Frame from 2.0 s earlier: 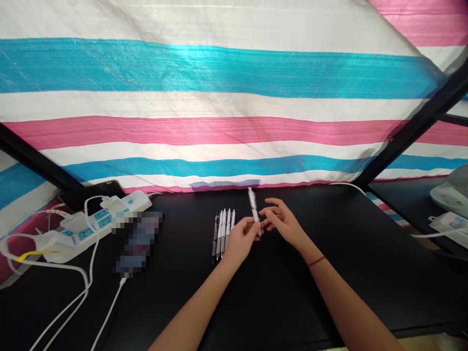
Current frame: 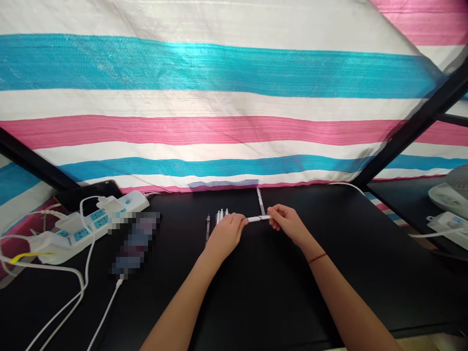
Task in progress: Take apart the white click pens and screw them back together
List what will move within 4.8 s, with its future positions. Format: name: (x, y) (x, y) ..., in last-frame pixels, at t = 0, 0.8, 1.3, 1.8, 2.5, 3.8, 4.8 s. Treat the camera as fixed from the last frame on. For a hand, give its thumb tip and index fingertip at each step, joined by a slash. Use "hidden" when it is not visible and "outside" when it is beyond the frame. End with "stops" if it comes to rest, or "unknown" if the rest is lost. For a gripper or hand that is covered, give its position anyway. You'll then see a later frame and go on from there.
white click pen with grey grip: (257, 218) (256, 209) (256, 209) (257, 212) (257, 209) (262, 200) (255, 208)
left hand: (245, 221)/(246, 222) (237, 215)/(239, 211) (237, 215)/(239, 211) (237, 215)/(238, 211) (234, 212)/(237, 215) (227, 207)/(227, 204) (234, 211)/(236, 213)
right hand: (269, 208)/(269, 216) (276, 202)/(280, 214) (278, 201)/(278, 207) (276, 203)/(276, 213) (276, 204)/(276, 206) (287, 198)/(285, 199) (279, 202)/(277, 207)

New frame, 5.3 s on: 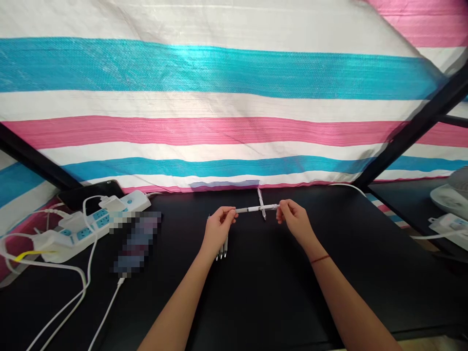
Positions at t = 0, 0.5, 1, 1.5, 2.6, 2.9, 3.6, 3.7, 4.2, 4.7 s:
white click pen with grey grip: (257, 209) (255, 208) (255, 209) (261, 209) (267, 232) stops
left hand: (234, 211)/(235, 210) (234, 210)/(235, 210) (234, 209)/(236, 211) (240, 213)/(242, 214) (272, 240)/(273, 234) stops
right hand: (280, 202)/(278, 208) (278, 205)/(277, 202) (277, 207)/(273, 204) (284, 201)/(281, 205) (270, 211)/(269, 203) stops

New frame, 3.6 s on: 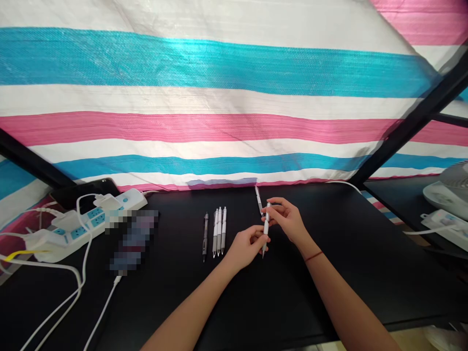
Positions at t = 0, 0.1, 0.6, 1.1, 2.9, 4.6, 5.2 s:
white click pen with grey grip: (265, 229) (265, 229) (265, 230) (266, 231) (265, 201) stops
white click pen with grey grip: (224, 231) (224, 231) (224, 231) (224, 231) hidden (228, 224) (254, 219)
left hand: (269, 237)/(270, 231) (269, 237)/(270, 231) (269, 238)/(270, 232) (268, 237)/(270, 232) (241, 216)/(245, 213) (233, 225)/(227, 225) (244, 221)/(246, 224)

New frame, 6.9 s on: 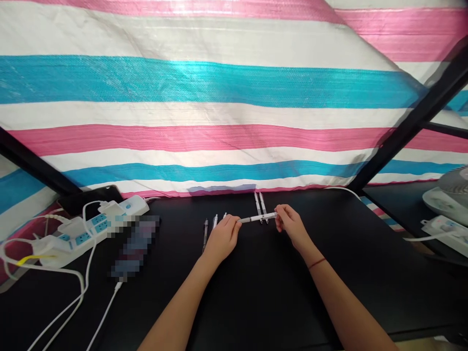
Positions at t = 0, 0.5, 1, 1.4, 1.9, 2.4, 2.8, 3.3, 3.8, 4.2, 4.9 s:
white click pen with grey grip: (257, 217) (254, 214) (254, 215) (253, 216) (253, 216) (253, 215) (254, 215) (254, 211) (261, 205) (262, 205) (258, 208)
left hand: (239, 222)/(243, 222) (235, 221)/(239, 220) (234, 221)/(238, 221) (234, 221)/(237, 220) (235, 221)/(238, 222) (235, 222)/(239, 223) (235, 221)/(239, 223) (231, 218)/(236, 212) (224, 212)/(227, 208) (226, 213)/(224, 208) (227, 214)/(228, 209)
right hand: (276, 205)/(277, 213) (274, 206)/(276, 219) (273, 207)/(273, 215) (271, 209)/(274, 220) (273, 208)/(274, 219) (274, 208)/(275, 219) (275, 208)/(276, 218) (276, 208)/(275, 208) (283, 204)/(283, 205) (284, 202)/(284, 208) (281, 205)/(280, 205)

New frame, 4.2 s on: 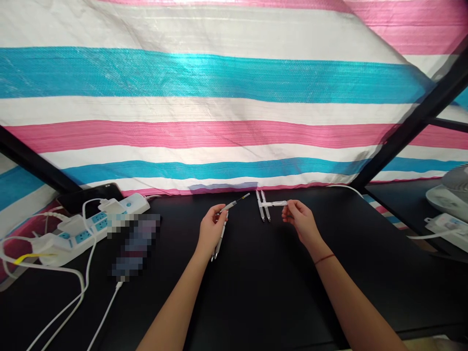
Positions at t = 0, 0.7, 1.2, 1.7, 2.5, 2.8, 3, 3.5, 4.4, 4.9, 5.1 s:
white click pen with grey grip: (265, 204) (260, 207) (259, 208) (256, 212) (254, 212) (255, 211) (254, 211) (254, 211) (255, 211) stops
left hand: (228, 211)/(225, 207) (229, 212)/(230, 208) (231, 213)/(232, 208) (238, 217)/(239, 215) stops
right hand: (287, 201)/(286, 206) (284, 204)/(283, 203) (282, 204)/(281, 204) (278, 206)/(276, 206) (276, 208)/(276, 211) (278, 207)/(276, 205) (275, 209)/(274, 209) (275, 210)/(274, 207) (276, 207)/(276, 215) (277, 208)/(275, 213) (274, 213)/(272, 210)

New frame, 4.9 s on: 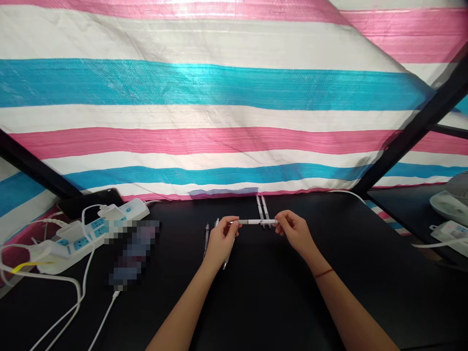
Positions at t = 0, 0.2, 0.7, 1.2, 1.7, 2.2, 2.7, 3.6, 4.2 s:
white click pen with grey grip: (257, 221) (258, 220) (262, 221) (271, 241) (271, 248) (270, 246) (269, 241) (254, 227) (253, 226)
left hand: (237, 222)/(239, 220) (238, 222)/(239, 220) (242, 223)/(243, 225) (273, 252)/(277, 247) (276, 255)/(277, 253) (274, 253)/(276, 251) (274, 250)/(277, 248) (250, 231)/(251, 225) (242, 225)/(243, 222)
right hand: (277, 215)/(276, 221) (275, 220)/(273, 218) (278, 220)/(274, 213) (274, 220)/(275, 211) (269, 224)/(270, 217) (268, 225)/(268, 216) (270, 223)/(269, 210) (279, 213)/(275, 216) (272, 225)/(274, 237)

